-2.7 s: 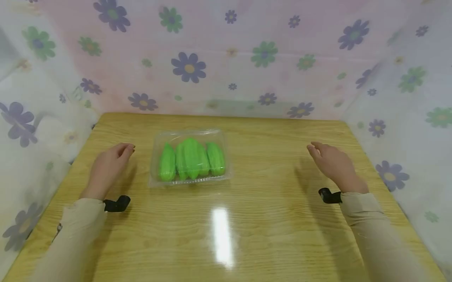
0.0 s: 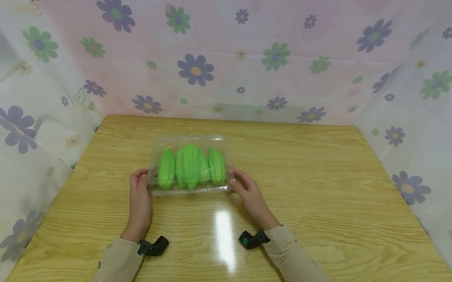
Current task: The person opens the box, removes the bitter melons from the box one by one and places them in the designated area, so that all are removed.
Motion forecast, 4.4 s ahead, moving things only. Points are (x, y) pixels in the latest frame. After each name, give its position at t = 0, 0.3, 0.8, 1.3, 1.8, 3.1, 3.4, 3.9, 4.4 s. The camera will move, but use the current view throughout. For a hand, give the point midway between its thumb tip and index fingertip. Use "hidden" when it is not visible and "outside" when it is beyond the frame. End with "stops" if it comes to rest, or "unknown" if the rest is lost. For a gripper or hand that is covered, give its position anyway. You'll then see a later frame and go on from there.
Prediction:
left hand: (148, 173) (148, 172) (148, 169) (148, 169) (148, 170) (152, 167) (163, 173) stops
right hand: (233, 177) (229, 180) (229, 183) (229, 186) (230, 188) (235, 182) (237, 179) stops

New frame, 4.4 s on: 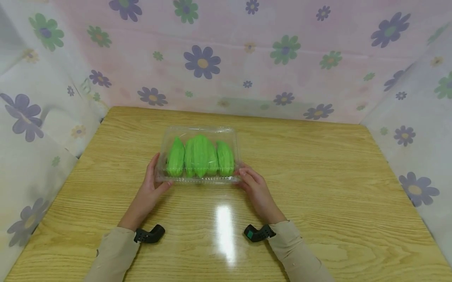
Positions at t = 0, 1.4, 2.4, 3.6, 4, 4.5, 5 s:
clear plastic clamshell box: (200, 157) (199, 155) (198, 155) (199, 157) (195, 164) (195, 171) (199, 180)
green bitter melon: (201, 155) (201, 153) (200, 152) (200, 154) (196, 162) (195, 170) (199, 179)
left hand: (168, 167) (162, 163) (159, 163) (149, 158) (150, 157) (152, 158) (158, 163)

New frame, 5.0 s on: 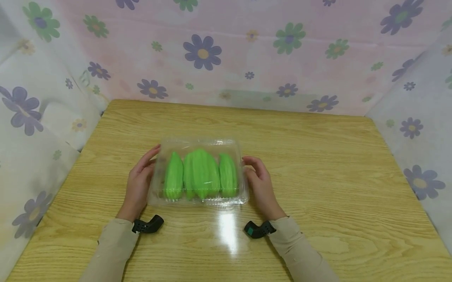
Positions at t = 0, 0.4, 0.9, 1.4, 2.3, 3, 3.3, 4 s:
clear plastic clamshell box: (200, 174) (201, 177) (199, 182) stops
green bitter melon: (201, 173) (202, 176) (200, 182) stops
left hand: (159, 157) (160, 155) (163, 155) (161, 155) (163, 158) (167, 157) stops

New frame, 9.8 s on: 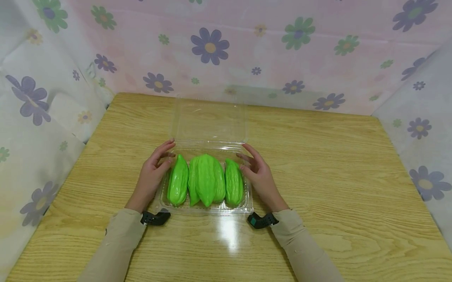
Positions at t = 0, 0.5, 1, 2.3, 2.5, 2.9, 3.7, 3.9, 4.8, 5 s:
right hand: (247, 155) (247, 156) (247, 155) (247, 155) (246, 155) (247, 155) (249, 154) (257, 149) (229, 148) (219, 153)

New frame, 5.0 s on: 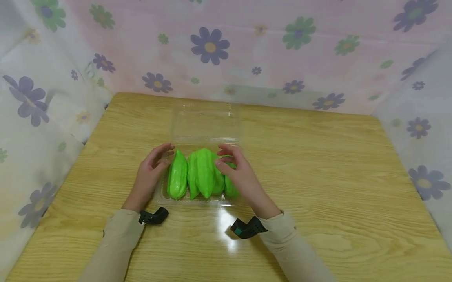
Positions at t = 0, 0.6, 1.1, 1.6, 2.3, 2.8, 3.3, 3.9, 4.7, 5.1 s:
green bitter melon: (205, 172) (202, 169) (200, 170) (202, 168) (216, 160) (231, 151) (247, 144) (256, 142) (270, 141) (276, 141)
right hand: (220, 153) (207, 158) (202, 163) (206, 162) (218, 148) (236, 140) (254, 131) (264, 128) (279, 126) (284, 127)

